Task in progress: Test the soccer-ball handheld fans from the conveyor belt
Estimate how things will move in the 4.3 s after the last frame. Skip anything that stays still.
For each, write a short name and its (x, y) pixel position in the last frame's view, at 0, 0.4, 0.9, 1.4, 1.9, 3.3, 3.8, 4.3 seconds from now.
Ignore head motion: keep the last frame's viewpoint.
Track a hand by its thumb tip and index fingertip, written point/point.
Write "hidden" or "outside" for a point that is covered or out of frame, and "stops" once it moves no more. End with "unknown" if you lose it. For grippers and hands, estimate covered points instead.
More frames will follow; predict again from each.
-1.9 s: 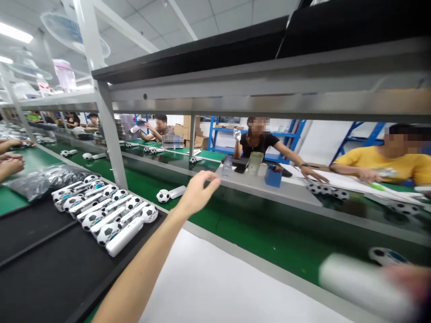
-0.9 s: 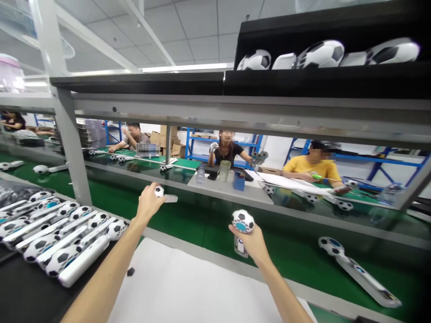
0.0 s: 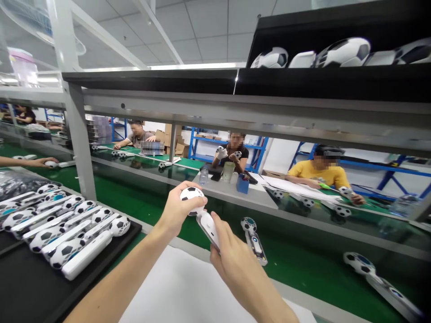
soccer-ball handheld fan: (203, 215) (214, 227) (198, 240) (199, 242) (197, 240) hidden hidden (215, 290)
left hand: (208, 198)/(201, 190) (215, 200)/(207, 178) (219, 208)/(213, 180) (218, 205)/(212, 179) (219, 207)/(213, 179) (188, 178)/(199, 187) (217, 204)/(218, 210) (237, 230)/(248, 258)
right hand: (219, 246)/(208, 214) (212, 252)/(207, 220) (205, 267)/(200, 231) (202, 281)/(198, 233) (205, 263)/(201, 232) unknown

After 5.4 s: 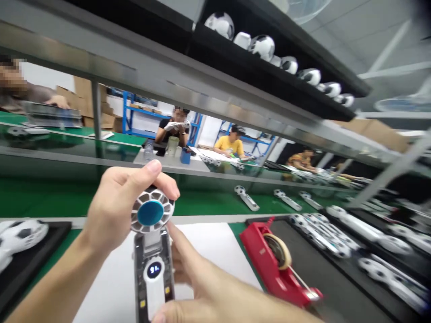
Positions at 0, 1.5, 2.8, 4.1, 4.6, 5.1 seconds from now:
soccer-ball handheld fan: (154, 254) (182, 272) (183, 281) (183, 248) (187, 248) (175, 247)
small strip of masking tape: hidden (315, 294) (303, 316) (186, 225) (181, 221) (177, 217)
left hand: (160, 162)/(172, 196) (201, 234)/(197, 247) (202, 232)/(200, 249) (194, 183)/(183, 208) (198, 182)/(189, 208) (189, 177)/(178, 200)
right hand: outside/(152, 221) (334, 309)/(325, 287) (309, 319)/outside (193, 221)/(202, 226) (185, 223)/(196, 219) (259, 191)/(258, 194)

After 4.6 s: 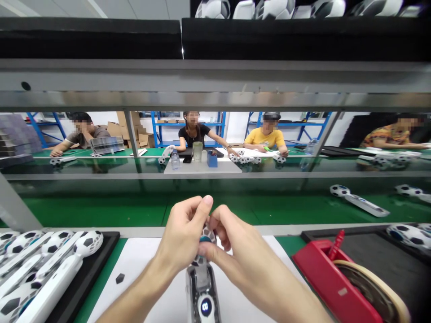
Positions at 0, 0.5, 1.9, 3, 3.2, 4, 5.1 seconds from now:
soccer-ball handheld fan: (203, 280) (191, 275) outside outside outside outside outside
red pen: (336, 245) hidden (309, 282) outside outside outside outside
small strip of masking tape: (199, 241) (194, 236) outside outside stops
left hand: (211, 194)/(205, 225) (202, 188)/(194, 215) (254, 276)/(260, 297) (264, 288)/outside stops
right hand: (204, 243)/(216, 239) (305, 199)/(304, 203) (313, 286)/(307, 288) outside outside outside outside

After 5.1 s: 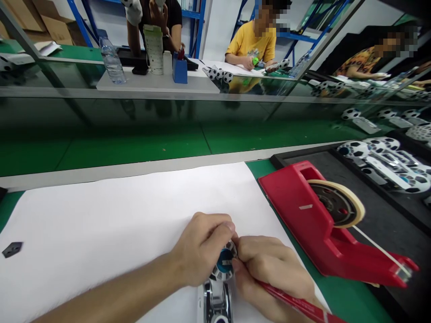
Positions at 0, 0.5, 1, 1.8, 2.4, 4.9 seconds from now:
soccer-ball handheld fan: (218, 287) (218, 287) (220, 293) (217, 297) (191, 315) hidden
red pen: (288, 300) (291, 298) hidden (390, 146) hidden hidden
small strip of masking tape: (227, 262) (227, 262) (229, 262) (227, 265) (191, 230) hidden
left hand: (234, 222)/(239, 252) (233, 220)/(237, 251) (231, 220)/(240, 254) (237, 222)/(241, 254) (201, 166)/(212, 219) unknown
right hand: (237, 256)/(270, 293) (238, 253)/(268, 292) (408, 217)/outside (400, 145)/(364, 129) (234, 294)/(215, 226) unknown

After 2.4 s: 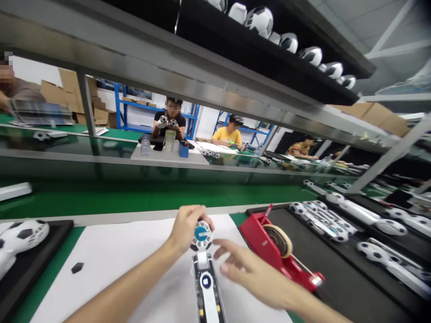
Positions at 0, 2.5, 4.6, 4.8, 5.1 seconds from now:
soccer-ball handheld fan: (10, 192) (10, 192) (128, 167) (124, 171) (127, 171)
left hand: (207, 208)/(211, 230) (84, 128)/(99, 137) (131, 159)/(125, 159) (119, 146)/(122, 156) (115, 144)/(121, 154)

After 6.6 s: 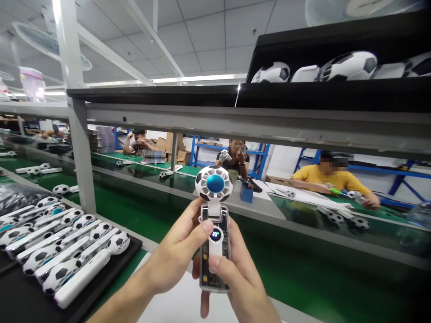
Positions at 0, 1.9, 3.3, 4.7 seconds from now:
soccer-ball handheld fan: (214, 226) (169, 230) (227, 218) (226, 225)
left hand: (214, 217)/(215, 198) (203, 222)/(195, 227) (217, 237)/(221, 212) (219, 221)/(225, 209)
right hand: (209, 245)/(214, 210) (203, 259)/(194, 241) (222, 237)/(220, 219) (220, 246)/(231, 202)

